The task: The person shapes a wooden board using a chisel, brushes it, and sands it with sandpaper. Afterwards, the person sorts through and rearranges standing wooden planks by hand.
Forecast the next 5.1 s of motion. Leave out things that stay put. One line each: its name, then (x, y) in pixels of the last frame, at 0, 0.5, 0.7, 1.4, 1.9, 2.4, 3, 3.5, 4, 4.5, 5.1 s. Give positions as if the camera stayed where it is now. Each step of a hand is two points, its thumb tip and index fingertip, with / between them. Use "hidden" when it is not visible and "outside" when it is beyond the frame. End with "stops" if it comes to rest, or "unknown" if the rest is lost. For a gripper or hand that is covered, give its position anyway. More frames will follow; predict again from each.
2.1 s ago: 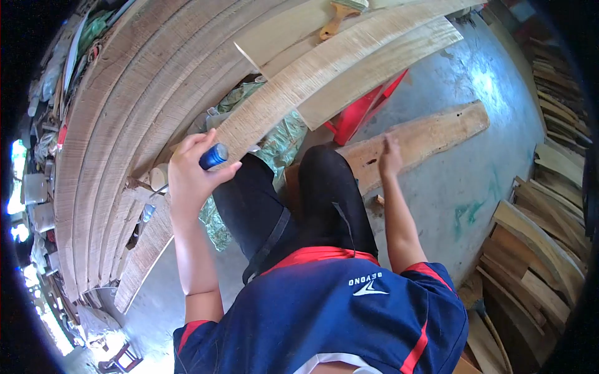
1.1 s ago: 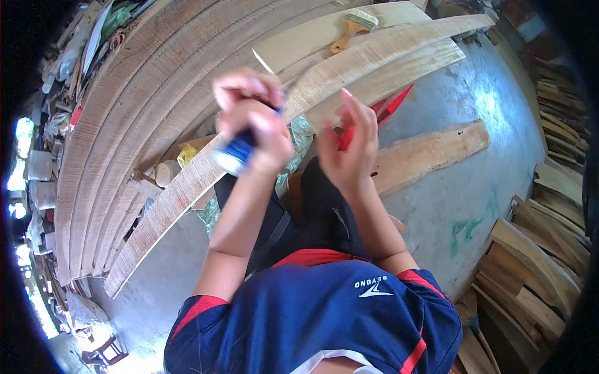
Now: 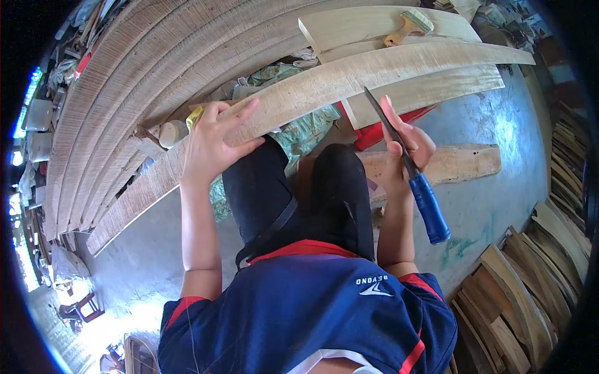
blue-handled chisel: (410, 166) (403, 180) (384, 193) (302, 184) (350, 130) (351, 126) (365, 135) (369, 114) (370, 99) (385, 127) (392, 137)
left hand: (255, 142)/(257, 100) (303, 120)/(304, 73) (317, 123)/(314, 71) (305, 298)/(305, 278) (358, 216)/(351, 200) (356, 208)/(351, 193) (379, 210)/(375, 195) (389, 198)/(387, 185) (398, 183)/(396, 167) (405, 208)/(407, 192) (409, 215)/(411, 198)
right hand: (393, 146)/(404, 126) (380, 160)/(390, 137) (359, 173)/(371, 154) (316, 167)/(311, 135) (402, 35)/(426, 35) (405, 40)/(415, 31) (406, 36)/(415, 29) unknown

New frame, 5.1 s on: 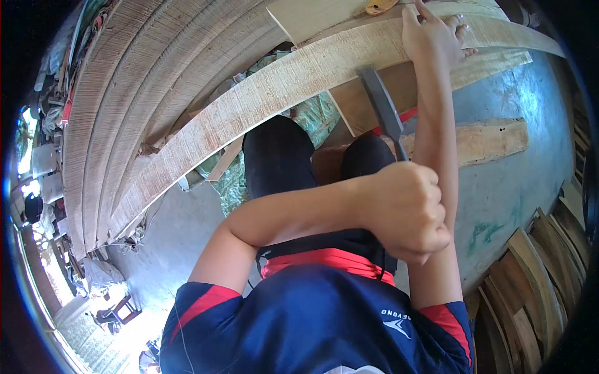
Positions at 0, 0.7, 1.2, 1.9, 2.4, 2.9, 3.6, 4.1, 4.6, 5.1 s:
blue-handled chisel: (398, 144) (378, 99) (372, 110) (372, 104) (379, 93) (398, 107) (408, 117) (406, 107) (405, 109) (401, 113)
left hand: (418, 243)/(420, 226) (412, 206)/(410, 191) (406, 208)/(402, 195) (412, 207)/(403, 192) (418, 199)/(414, 186) (431, 205)/(426, 194) (431, 209)/(424, 195) (432, 198)/(424, 186) (428, 200)/(421, 188) (428, 205)/(422, 194)
right hand: (410, 6)/outside (416, 11)/outside (410, 9)/(420, 1) (417, 13)/(426, 4) (409, 9)/outside (419, 11)/outside (418, 12)/outside (421, 11)/outside (415, 12)/outside (411, 11)/(421, 1)

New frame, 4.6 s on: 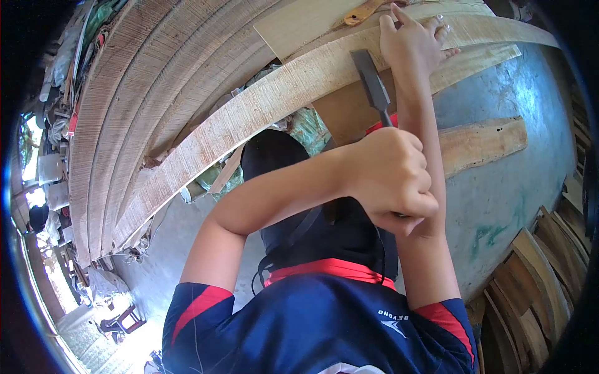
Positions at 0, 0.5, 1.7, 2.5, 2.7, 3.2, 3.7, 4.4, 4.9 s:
blue-handled chisel: (384, 115) (379, 119) (373, 121) (374, 131) (363, 117) (376, 159) (343, 163) (359, 151) (317, 115)
left hand: (412, 203)/(404, 192) (412, 208)/(404, 197) (411, 213)/(403, 198) (413, 211)/(401, 196) (410, 213)/(399, 198) (399, 256)/(401, 242) (385, 275)/(373, 257) (386, 234)/(376, 215) (376, 231)/(358, 203)

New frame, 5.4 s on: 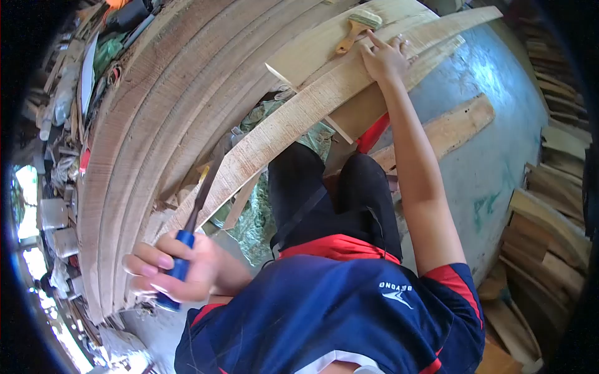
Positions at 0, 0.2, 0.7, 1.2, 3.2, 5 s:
blue-handled chisel: (191, 224) (185, 228) (223, 182) (298, 146) (299, 133) hidden
left hand: (159, 271)/(157, 278) (141, 232)/(141, 250) (140, 201)/(157, 166) (278, 186)/(285, 180) (287, 154)/(300, 132) unknown
right hand: (362, 44)/(371, 30) (361, 45)/(371, 29) (364, 46)/(374, 28) (372, 43)/(383, 27) (382, 48)/(384, 39) unknown

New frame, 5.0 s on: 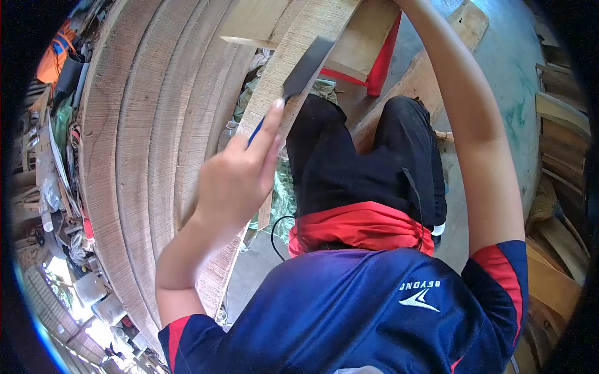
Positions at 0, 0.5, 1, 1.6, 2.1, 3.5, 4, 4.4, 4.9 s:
blue-handled chisel: hidden hidden hidden (215, 49) outside stops

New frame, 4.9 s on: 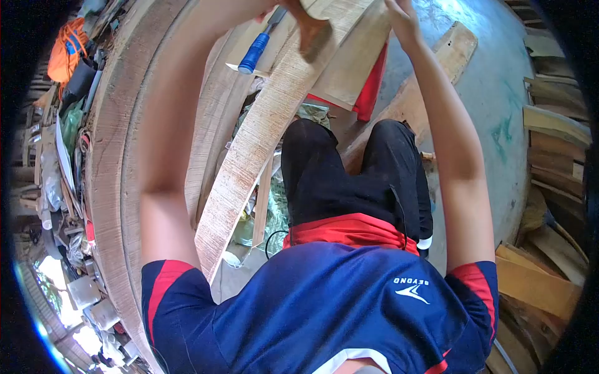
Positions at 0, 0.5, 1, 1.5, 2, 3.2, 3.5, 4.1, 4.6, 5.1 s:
wooden-handled paintbrush: (307, 26) (222, 62) (231, 68) (224, 75) (251, 13) (308, 7) stops
dark teal cloth: hidden hidden hidden hidden hidden (405, 167) (401, 171) (397, 61) (327, 69) (433, 84)
left hand: outside (188, 43)/(195, 43) (198, 48)/(207, 48) (185, 57)/(194, 55) (235, 23)/(242, 13) (262, 183)/(262, 136) (249, 178)/(260, 137) (268, 176)/(245, 141) (269, 180)/(247, 147) (271, 180)/(248, 148)
right hand: outside (408, 187)/(416, 194) (393, 185)/(416, 194) (395, 190)/(417, 196) (397, 189)/(416, 199) (409, 185)/(412, 167) (397, 180)/(406, 169) (399, 66)/(408, 47) (310, 73)/(302, 67) (444, 70)/(442, 66)

